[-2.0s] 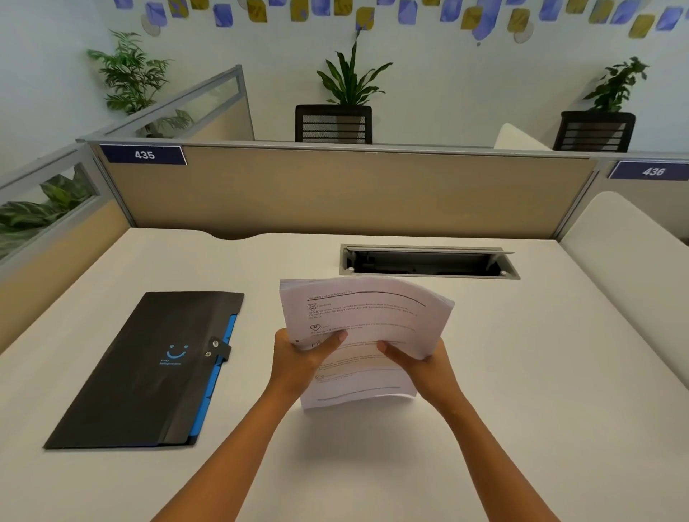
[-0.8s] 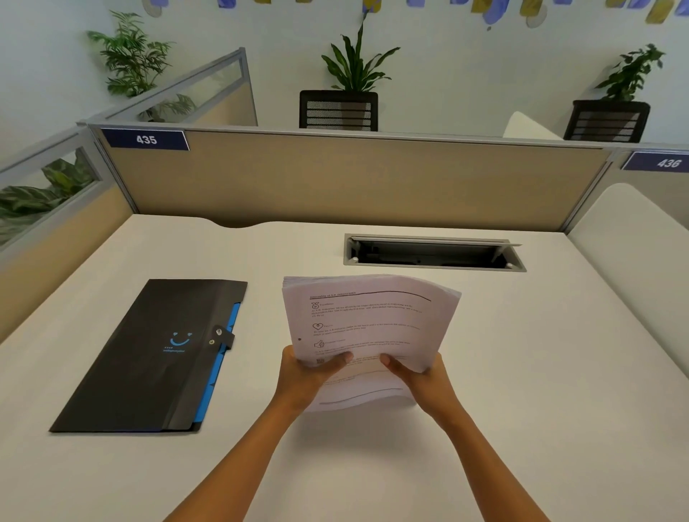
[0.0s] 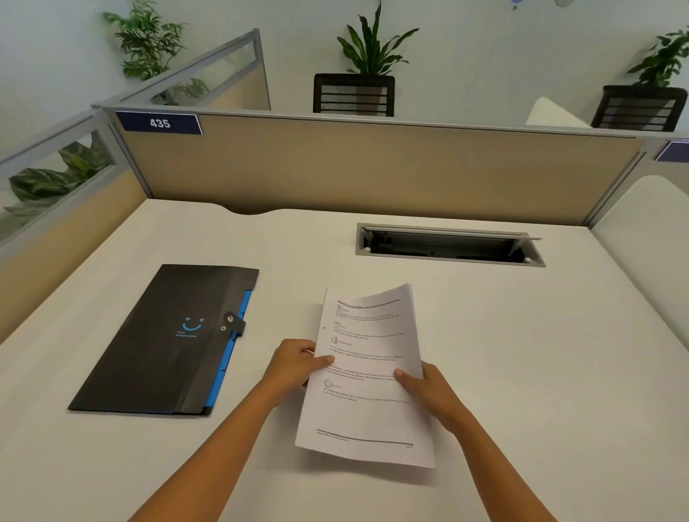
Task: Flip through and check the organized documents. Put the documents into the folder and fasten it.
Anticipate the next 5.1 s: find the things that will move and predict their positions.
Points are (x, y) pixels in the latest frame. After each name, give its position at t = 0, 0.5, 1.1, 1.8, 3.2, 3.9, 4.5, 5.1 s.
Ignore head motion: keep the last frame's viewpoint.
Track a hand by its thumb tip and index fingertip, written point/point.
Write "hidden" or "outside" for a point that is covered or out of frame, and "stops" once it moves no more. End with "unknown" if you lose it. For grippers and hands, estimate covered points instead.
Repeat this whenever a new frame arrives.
stack of printed white documents: (367, 371) (372, 371) (372, 371) (396, 350) (368, 347) (355, 348) (335, 358) (341, 350)
black folder with blue smiley: (177, 334) (177, 334) (179, 332) (253, 351) (269, 361) (266, 361) (267, 364) (272, 366)
left hand: (333, 359)/(329, 354) (214, 314)/(213, 299) (243, 339)/(189, 327) (314, 356)/(265, 337) (290, 333)/(268, 360) (296, 337)/(270, 359) (311, 345)/(287, 369) (324, 350)/(314, 369)
right hand: (394, 369)/(390, 363) (400, 373)/(396, 368) (400, 372)/(396, 368) (418, 365)/(416, 364) (396, 351)/(395, 353) (383, 334)/(384, 333) (350, 347)/(357, 342) (339, 352)/(350, 345)

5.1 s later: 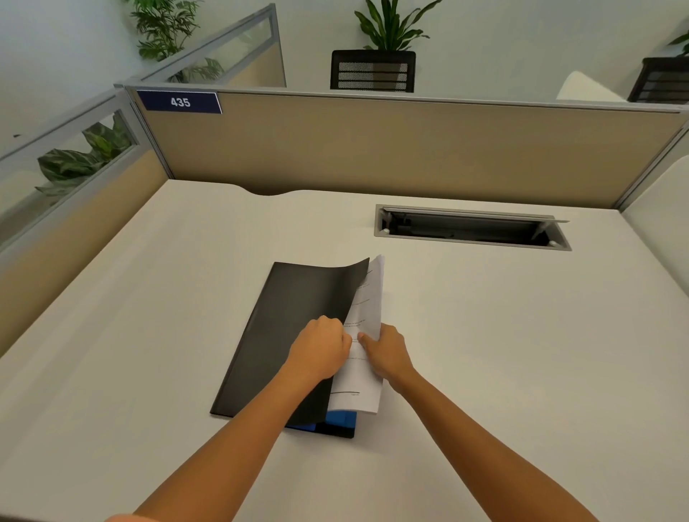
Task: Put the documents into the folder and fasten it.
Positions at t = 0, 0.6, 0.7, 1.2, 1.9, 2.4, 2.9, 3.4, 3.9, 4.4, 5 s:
stack of printed white documents: (361, 328) (362, 395) (365, 396) hidden hidden hidden hidden hidden hidden hidden hidden
black folder with blue smiley: (298, 339) (324, 346) (325, 347) (330, 348) (333, 348) stops
left hand: (344, 328)/(335, 345) (363, 323)/(358, 337) (364, 322)/(360, 336) (380, 340)/(370, 359) (383, 366)/(363, 366) (381, 374)/(365, 339) (380, 373)/(373, 337) (382, 361)/(370, 340) (384, 361)/(369, 341) (384, 362)/(372, 339) (328, 346)/(282, 318)
right hand: (359, 330)/(369, 324) (347, 342)/(346, 344) (350, 341)/(347, 343) (386, 350)/(392, 332) (390, 337)/(384, 333) (383, 340)/(387, 338) (378, 339)/(392, 339) (379, 340)/(398, 340) (377, 338)/(400, 333) (379, 340)/(396, 334) (381, 349)/(403, 339)

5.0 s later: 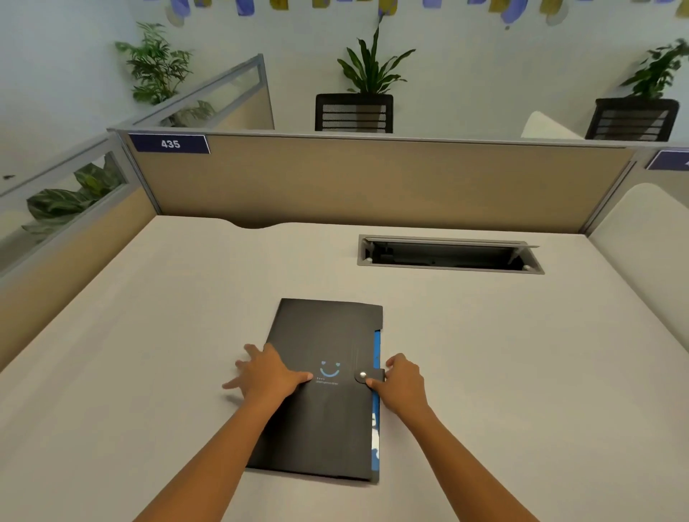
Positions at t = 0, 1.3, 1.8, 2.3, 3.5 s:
black folder with blue smiley: (320, 380) (320, 369) (312, 314) (305, 279) (311, 257)
left hand: (312, 376)/(267, 349) (310, 367)/(259, 346) (294, 335)/(259, 330) (290, 305)/(254, 286) (313, 290)/(294, 273)
right hand: (365, 377)/(387, 366) (358, 376)/(365, 356) (348, 319)/(355, 304) (331, 297)/(351, 277) (318, 299)/(335, 277)

